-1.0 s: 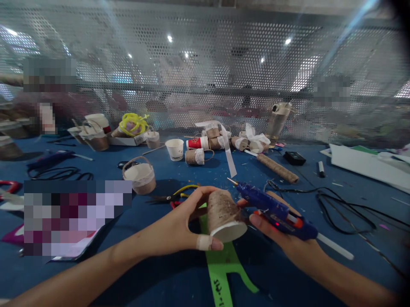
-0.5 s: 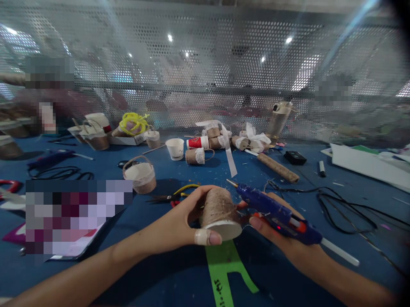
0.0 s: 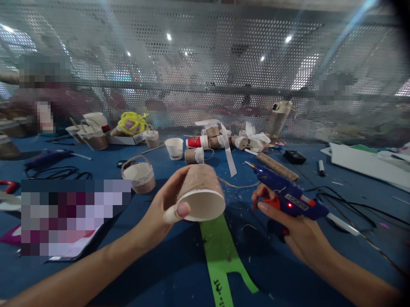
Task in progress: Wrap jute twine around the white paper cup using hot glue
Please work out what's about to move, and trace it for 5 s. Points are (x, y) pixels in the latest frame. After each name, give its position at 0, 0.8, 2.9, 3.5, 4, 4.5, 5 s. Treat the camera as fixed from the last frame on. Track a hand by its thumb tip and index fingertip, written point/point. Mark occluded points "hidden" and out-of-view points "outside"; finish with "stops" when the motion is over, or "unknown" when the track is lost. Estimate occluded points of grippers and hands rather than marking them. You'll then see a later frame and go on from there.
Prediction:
twine-wrapped paper cup: (202, 193) (194, 202) (208, 193) (207, 204) (206, 206) (205, 206) (203, 204)
blue hot glue gun: (287, 194) (310, 197) (311, 219) (292, 250) (290, 254) (292, 254) (296, 257)
loose jute twine strand: (240, 186) (246, 191) (243, 211) stops
left hand: (190, 210)/(198, 169) (167, 220)/(192, 170) (210, 212)/(217, 179) (218, 238)/(218, 188) (219, 237)/(219, 192) (218, 240)/(216, 192) (215, 240)/(214, 188)
right hand: (262, 202)/(264, 197) (271, 197)/(282, 196) (274, 211)/(280, 216) (265, 251)/(282, 250) (270, 249)/(283, 250) (273, 245)/(285, 251) (272, 253)/(287, 250)

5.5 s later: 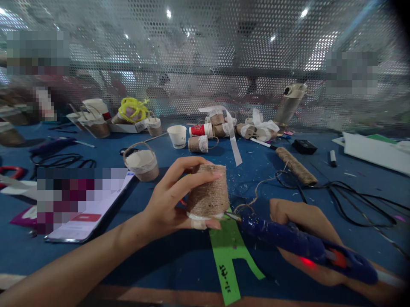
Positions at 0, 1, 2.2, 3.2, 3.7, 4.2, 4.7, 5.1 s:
twine-wrapped paper cup: (208, 193) (207, 191) (220, 188) (225, 192) (228, 192) (230, 195) (222, 188) (221, 189)
blue hot glue gun: (303, 245) (301, 242) (297, 210) (298, 199) (294, 196) (290, 198) (284, 198) (286, 200)
loose jute twine strand: (252, 200) (252, 200) (247, 211) (252, 208) (255, 209) (257, 223) (249, 224) (252, 224)
left hand: (222, 227)/(220, 176) (219, 227)/(219, 175) (227, 225)/(227, 172) (229, 229)/(230, 175) (232, 228)/(232, 178) (235, 233)/(242, 200) (232, 218)/(226, 187) (228, 214)/(222, 188)
right hand: (276, 247)/(294, 242) (276, 243)/(292, 239) (255, 217)/(263, 207) (258, 205)/(265, 208) (256, 207)/(263, 208) (254, 209)/(259, 208) (255, 204)/(256, 199) (257, 209)/(258, 203)

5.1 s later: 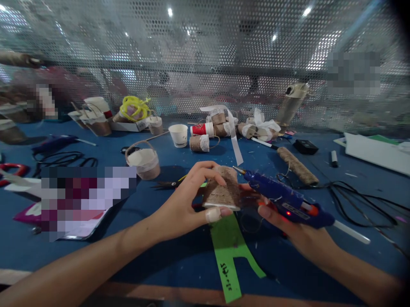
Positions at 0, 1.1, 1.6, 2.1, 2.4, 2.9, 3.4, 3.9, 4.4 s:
blue hot glue gun: (287, 200) hidden (293, 203) (293, 202) (294, 202) (293, 203) (294, 205) (296, 206) (298, 206)
left hand: (229, 212)/(223, 187) (227, 206)/(225, 169) (227, 204)/(223, 167) (229, 212)/(222, 166) (226, 212)/(221, 164) (223, 196)/(222, 165) (228, 209)/(223, 166) (229, 208)/(224, 165) (226, 215)/(227, 166)

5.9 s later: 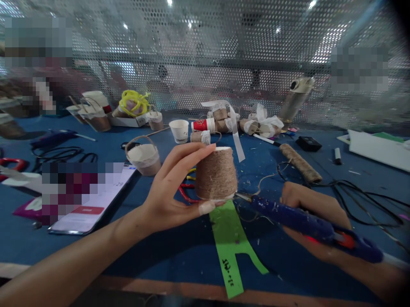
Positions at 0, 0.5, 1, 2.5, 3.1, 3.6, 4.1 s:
twine-wrapped paper cup: (216, 174) (216, 175) (217, 176) (217, 182) (220, 184) (217, 181) (216, 180)
blue hot glue gun: (311, 227) (306, 228) (307, 230) hidden hidden (309, 240) (309, 232)
left hand: (222, 202)/(218, 147) (224, 201)/(224, 150) (224, 203)/(224, 150) (215, 213)/(219, 155) (220, 215)/(228, 160) (211, 212)/(213, 152) (209, 216)/(210, 150)

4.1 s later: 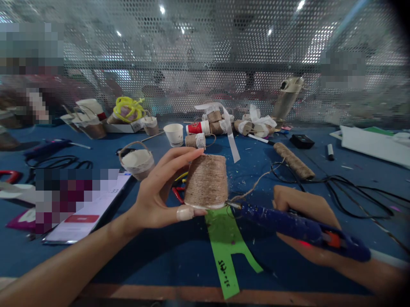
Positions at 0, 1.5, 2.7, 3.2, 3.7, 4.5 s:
twine-wrapped paper cup: (207, 182) (217, 179) (225, 188) (228, 189) (235, 199) (233, 194)
blue hot glue gun: (300, 229) (300, 198) (287, 187) (283, 185) (278, 180) (274, 186)
loose jute twine strand: (252, 188) (247, 202) (258, 214) (259, 214) (259, 225) hidden
left hand: (202, 218)/(199, 154) (218, 206)/(215, 157) (224, 219)/(219, 163) (224, 222)/(220, 164) (231, 236)/(234, 174) (237, 226)/(238, 172)
right hand: (273, 223)/(293, 227) (256, 204)/(265, 202) (253, 197)/(257, 197) (253, 194)/(254, 196) (248, 203)/(243, 179) (245, 203)/(252, 181)

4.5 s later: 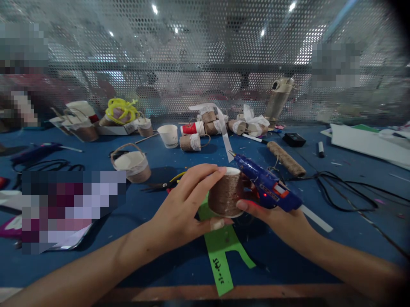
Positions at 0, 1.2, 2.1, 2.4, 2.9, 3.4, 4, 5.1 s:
twine-wrapped paper cup: (226, 193) (211, 181) (207, 181) (205, 180) (204, 182) (203, 181) (202, 183) (205, 186)
blue hot glue gun: (265, 184) (286, 202) (296, 220) (299, 222) (297, 232) (298, 229) (298, 229) (300, 236)
loose jute twine strand: hidden (240, 210) (241, 187) stops
left hand: (230, 224)/(229, 171) (211, 208)/(207, 159) (209, 215)/(201, 156) (209, 218)/(199, 154) (210, 218)/(203, 158) (206, 217)/(198, 157) (203, 222)/(197, 157) (204, 224)/(202, 161)
right hand: (237, 202)/(244, 179) (246, 216)/(253, 205) (269, 224)/(278, 226) (272, 224)/(284, 226) (272, 221)/(284, 228) (271, 221)/(288, 225) (271, 227)/(288, 227) (273, 224)/(286, 231)

